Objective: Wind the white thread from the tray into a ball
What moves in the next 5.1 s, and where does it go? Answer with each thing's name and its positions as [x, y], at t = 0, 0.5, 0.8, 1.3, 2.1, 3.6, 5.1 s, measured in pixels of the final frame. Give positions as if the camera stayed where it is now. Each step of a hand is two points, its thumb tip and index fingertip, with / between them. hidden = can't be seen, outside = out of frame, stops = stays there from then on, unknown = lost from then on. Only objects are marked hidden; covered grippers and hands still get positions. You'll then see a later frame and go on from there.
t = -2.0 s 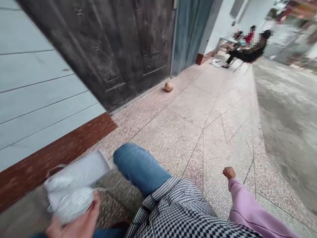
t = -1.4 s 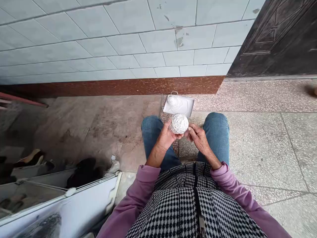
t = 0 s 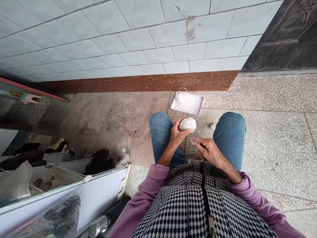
large white thread ball: [188, 124] [198, 142] [191, 130] [190, 128] [156, 118] [178, 122] [185, 129]
loose white thread strand: [191, 139] [193, 139] [194, 139] [196, 139] [186, 120] [190, 127] [190, 140]
left hand: [193, 130]/[186, 119] [195, 145]/[199, 134] [189, 130]/[193, 124] [194, 134]/[190, 123] [146, 116]/[160, 108] [171, 119]/[175, 116] [189, 134]/[184, 122]
right hand: [191, 142]/[198, 150] [199, 128]/[202, 133] [196, 131]/[203, 138] [195, 142]/[199, 148] [200, 126]/[201, 132] [191, 128]/[191, 135] [189, 141]/[194, 148]

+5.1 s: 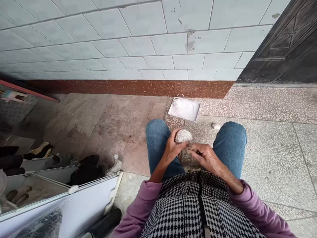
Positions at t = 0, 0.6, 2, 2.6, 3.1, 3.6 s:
large white thread ball: [184, 137] [184, 144] [183, 129] [184, 147] [175, 128] [183, 135]
loose white thread strand: [188, 149] hidden [189, 143] [194, 136] [188, 139] [190, 146]
left hand: [188, 142]/[183, 130] [177, 140]/[187, 138] [181, 129]/[182, 123] [173, 140]/[187, 134] [168, 126]/[173, 123] [190, 141]/[184, 128]
right hand: [188, 151]/[192, 157] [192, 139]/[195, 147] [189, 145]/[194, 152] [198, 135]/[204, 140] [191, 143]/[198, 149] [188, 150]/[192, 157]

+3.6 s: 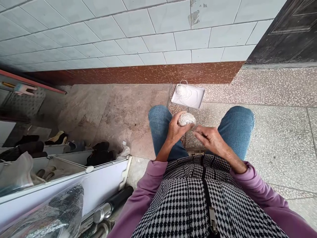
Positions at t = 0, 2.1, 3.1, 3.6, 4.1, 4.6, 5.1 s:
large white thread ball: [187, 120] [139, 114] [192, 133] [175, 121] [192, 139] [140, 111] [187, 140]
loose white thread strand: [194, 130] [183, 119] [187, 124] [190, 127] [200, 129] [179, 117] [199, 131]
left hand: [193, 125]/[187, 113] [121, 108]/[135, 107] [194, 133]/[194, 124] [164, 115]/[174, 113] [193, 138]/[195, 131] [127, 109]/[144, 104] [188, 140]/[192, 133]
right hand: [192, 133]/[196, 140] [246, 97]/[243, 94] [199, 129]/[201, 135] [194, 134]/[197, 139] [203, 129]/[207, 134] [201, 131]/[204, 135] [200, 133]/[205, 138]

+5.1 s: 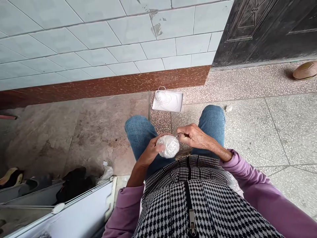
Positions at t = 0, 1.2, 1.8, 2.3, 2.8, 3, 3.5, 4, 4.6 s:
large white thread ball: [168, 146] [67, 150] [67, 152] [70, 143] [73, 131] [110, 104] [177, 104] [113, 114] [116, 112]
loose white thread strand: [178, 135] [155, 110] [161, 115] [160, 117] [159, 120] [173, 118] [195, 108] [197, 124] [175, 124]
small white thread clump: [228, 108] [199, 117] [243, 120] stops
left hand: [169, 147]/[173, 139] [61, 151]/[63, 146] [62, 150]/[63, 150] unknown
right hand: [179, 137]/[184, 141] [222, 83]/[223, 87] unknown

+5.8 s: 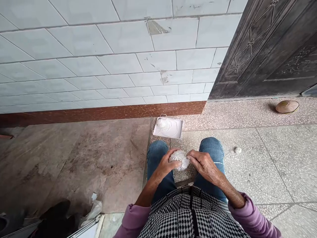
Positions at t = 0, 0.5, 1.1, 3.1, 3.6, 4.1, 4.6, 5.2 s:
large white thread ball: [179, 159] [178, 162] [177, 155] [126, 140] [159, 135] [165, 126] [170, 125] [170, 125]
loose white thread strand: [217, 163] [218, 165] [217, 172] [189, 143] [214, 149] [203, 149] [196, 152] [195, 162]
left hand: [181, 163]/[181, 151] [173, 164]/[181, 154] [182, 159]/[177, 146] [117, 137]/[128, 136] [160, 129]/[163, 132] [168, 126]/[167, 127] [195, 153]/[196, 160] [195, 162]/[193, 168]
right hand: [187, 158]/[188, 164] [187, 155]/[191, 163] [182, 168]/[184, 176] [235, 146]/[234, 155] [231, 151]/[229, 160] [209, 150]/[210, 161] [196, 151]/[196, 161] [197, 160]/[199, 170]

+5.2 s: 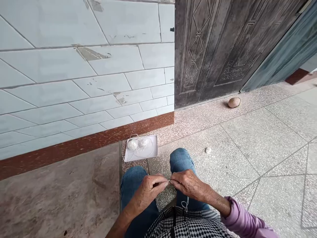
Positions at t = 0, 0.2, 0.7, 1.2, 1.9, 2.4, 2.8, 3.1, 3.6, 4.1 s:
loose white thread strand: [169, 181] [170, 177] [172, 166] [187, 157] [159, 187] [169, 180] [171, 201] [174, 174] [175, 172] [166, 178]
left hand: [169, 182]/[169, 189] [170, 177]/[168, 186] [167, 166]/[171, 167] [145, 171]/[148, 171] [158, 172]/[158, 174] [155, 176]/[156, 178] [157, 176]/[159, 179] [161, 182]/[164, 185] [160, 174]/[160, 178] [159, 179]/[160, 182]
right hand: [170, 180]/[176, 189] [171, 178]/[173, 185] [173, 164]/[177, 171] [215, 143]/[218, 150] [172, 203]/[158, 201] [175, 191]/[177, 196] [180, 222]/[185, 235] [185, 170]/[186, 172] [185, 188]/[180, 178] [170, 180]/[175, 185]

